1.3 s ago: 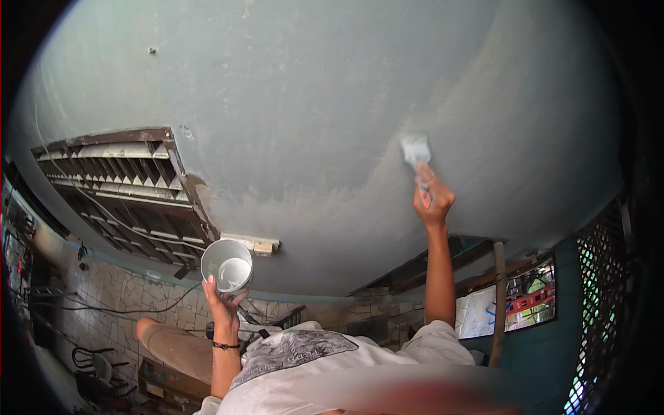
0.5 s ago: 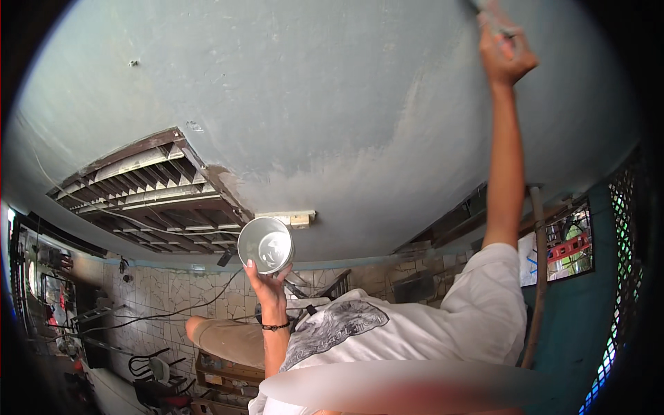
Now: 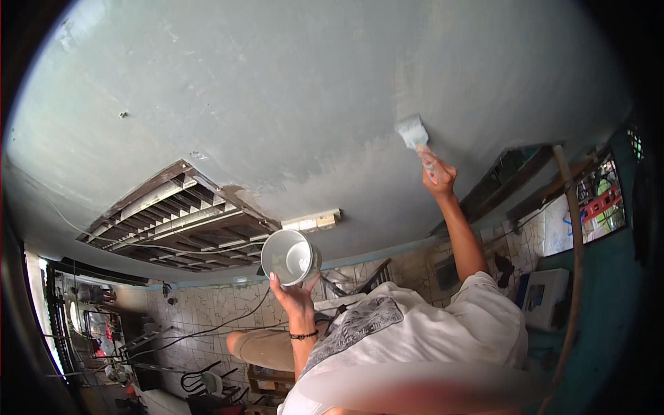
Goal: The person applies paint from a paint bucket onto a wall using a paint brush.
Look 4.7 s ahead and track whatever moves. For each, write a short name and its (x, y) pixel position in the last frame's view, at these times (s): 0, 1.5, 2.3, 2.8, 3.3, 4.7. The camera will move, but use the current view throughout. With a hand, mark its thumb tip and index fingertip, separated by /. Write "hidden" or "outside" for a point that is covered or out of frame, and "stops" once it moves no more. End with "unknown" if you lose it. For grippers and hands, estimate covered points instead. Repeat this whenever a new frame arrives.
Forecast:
small white paint bucket: (289, 258) (291, 268) (289, 275) (293, 274) (283, 275) (285, 265)
paint brush with orange handle: (418, 142) (401, 154) (414, 57) (401, 150) (439, 33) outside
left hand: (271, 275)/(278, 259) (273, 283)/(280, 268) (273, 292)/(279, 277) (275, 290)/(282, 275) (267, 293)/(276, 276) (269, 285)/(277, 271)
right hand: (427, 159)/(426, 156) (412, 168)/(406, 160) (419, 80)/(428, 86) (408, 166)/(407, 166) (451, 44)/(461, 37) unknown

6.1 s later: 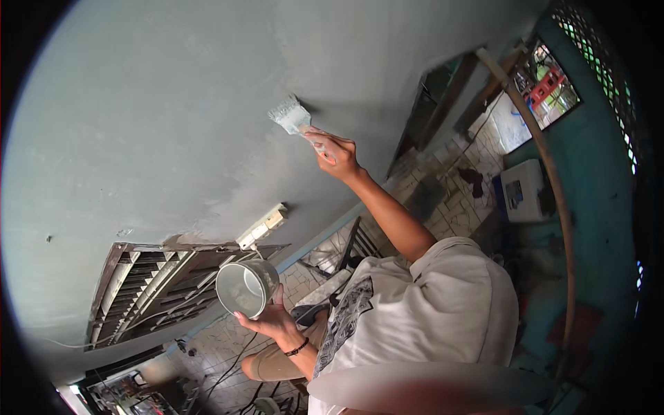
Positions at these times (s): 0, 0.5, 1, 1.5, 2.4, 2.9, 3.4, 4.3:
small white paint bucket: (247, 288) (250, 287) (247, 304) (252, 317) (284, 342) (330, 332) (327, 313) (318, 316)
paint brush with orange handle: (299, 122) (312, 181) (307, 217) (285, 237) (292, 269) (308, 275) (312, 282) (308, 272)
left hand: (235, 315)/(237, 289) (236, 312)/(237, 287) (243, 324)/(244, 304) (259, 334)/(256, 319) (295, 353)/(292, 342) (347, 338)/(343, 334) (343, 319)/(337, 322) (350, 324)/(348, 334)
right hand: (317, 141)/(314, 140) (321, 181)/(323, 179) (320, 206)/(321, 207) (299, 226)/(299, 224) (302, 273)/(308, 268) (318, 279)/(320, 273) (320, 285)/(322, 278) (317, 277)/(321, 270)

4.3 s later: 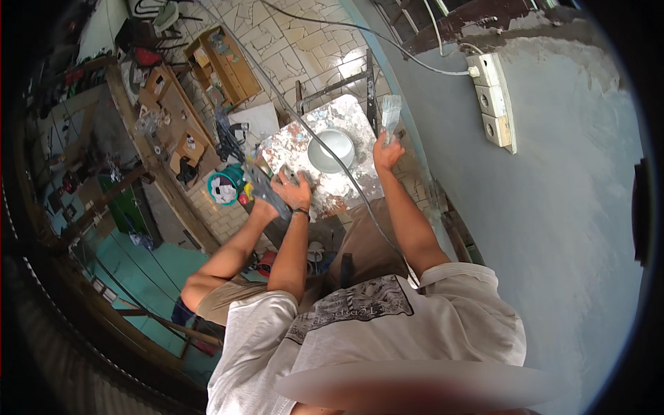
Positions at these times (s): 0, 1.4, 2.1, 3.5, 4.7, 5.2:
paint brush with orange handle: (390, 117) (384, 114) (400, 106) (378, 119) (384, 112) (378, 108)
left hand: (301, 173)/(285, 166) (294, 174)/(276, 168) (299, 169)/(280, 160) (291, 163)/(280, 155) (298, 144)/(294, 133) (319, 142)/(313, 134)
right hand: (382, 132)/(388, 137) (379, 131)/(385, 135) (390, 121)/(394, 128) (373, 132)/(378, 137) (383, 131)/(390, 132) (377, 132)/(385, 132)

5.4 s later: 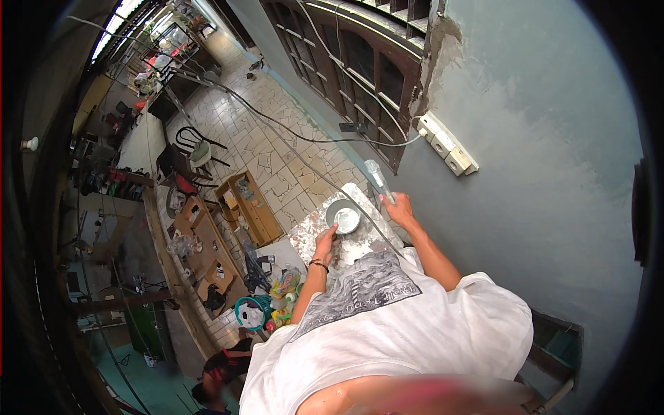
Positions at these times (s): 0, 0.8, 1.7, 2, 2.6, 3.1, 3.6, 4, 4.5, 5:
small white paint bucket: (343, 217) (284, 218) (370, 184) (366, 185) (366, 181) (362, 180) (375, 183) (374, 193) (370, 184) (376, 183)
paint brush with orange handle: (379, 179) (367, 134) (386, 186) (380, 186) (389, 167) (405, 172) (391, 185) (387, 190) (409, 172) (413, 172)
left hand: (336, 224)/(337, 230) (263, 237)/(277, 213) (388, 222)/(346, 161) (388, 227)/(349, 163) (384, 212)/(342, 166) (382, 203)/(340, 170) (386, 208)/(348, 168) (391, 219)/(356, 173) (383, 207)/(344, 170) (388, 204)/(352, 172)
right hand: (380, 196)/(387, 200) (394, 144)/(399, 135) (401, 193)/(399, 180) (392, 194)/(389, 180) (404, 169)/(412, 157) (428, 158)/(428, 158) (408, 190)/(410, 182) (401, 200)/(393, 188) (428, 164)/(433, 162) (429, 163)/(434, 161)

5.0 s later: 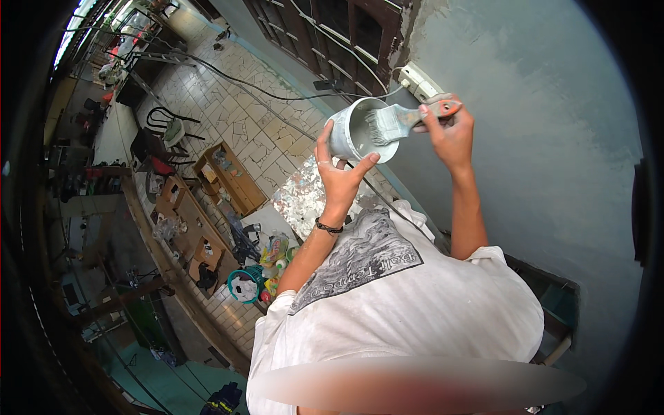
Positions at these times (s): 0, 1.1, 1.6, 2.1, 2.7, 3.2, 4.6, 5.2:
small white paint bucket: (364, 131) (375, 118) (379, 129) (383, 137) (377, 129) (375, 127) (369, 129) (375, 135)
paint brush with orange handle: (403, 119) (431, 96) (418, 126) (413, 135) (418, 118) (408, 122) (426, 55) (404, 123)
left hand: (378, 155)/(335, 122) (359, 127)/(351, 116) (377, 143)/(354, 123) (386, 154)/(355, 128) (374, 143)/(350, 128) (377, 141)/(350, 126) (366, 141)/(346, 132) (390, 151)/(351, 131)
right hand: (420, 109)/(425, 106) (451, 106)/(448, 100) (431, 122)/(434, 125) (421, 132)/(429, 134) (442, 113)/(437, 110) (425, 111)/(427, 113) (435, 47)/(442, 47) (410, 120)/(417, 118)

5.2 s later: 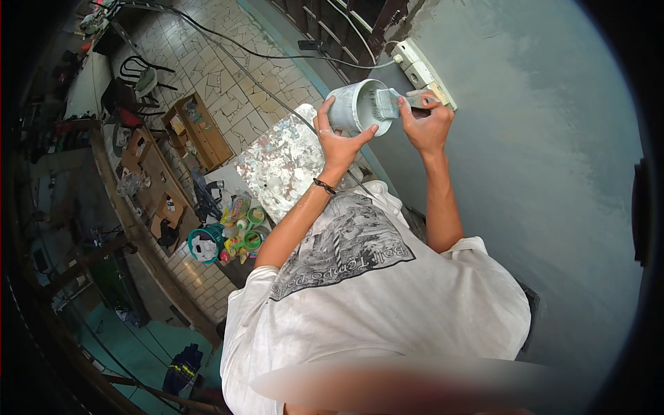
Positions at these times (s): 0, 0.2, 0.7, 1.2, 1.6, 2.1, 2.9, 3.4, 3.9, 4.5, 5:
small white paint bucket: (359, 108) (358, 113) (357, 111) (357, 100) (356, 101) (354, 101) (350, 103) (347, 111) (341, 112) stops
paint brush with orange handle: (394, 103) (391, 108) (393, 108) (444, 43) (421, 26) (421, 19) (412, 28) (403, 42) (402, 37) stops
left hand: (373, 128)/(333, 100) (377, 131)/(334, 102) (374, 127)/(332, 103) (349, 111)/(324, 100) (347, 112)/(323, 101) (347, 113)/(323, 101) (345, 117)/(320, 102) (337, 124)/(315, 109) (332, 125)/(311, 110) stops
right hand: (402, 100)/(411, 100) (393, 108)/(401, 107) (404, 105)/(411, 104) (452, 40)/(459, 41) (416, 28)/(423, 26) (418, 20)/(422, 17) (413, 31)/(412, 25) (389, 52)/(392, 45) (382, 46)/(387, 41) (378, 42)/(385, 39) (372, 40)/(379, 40)

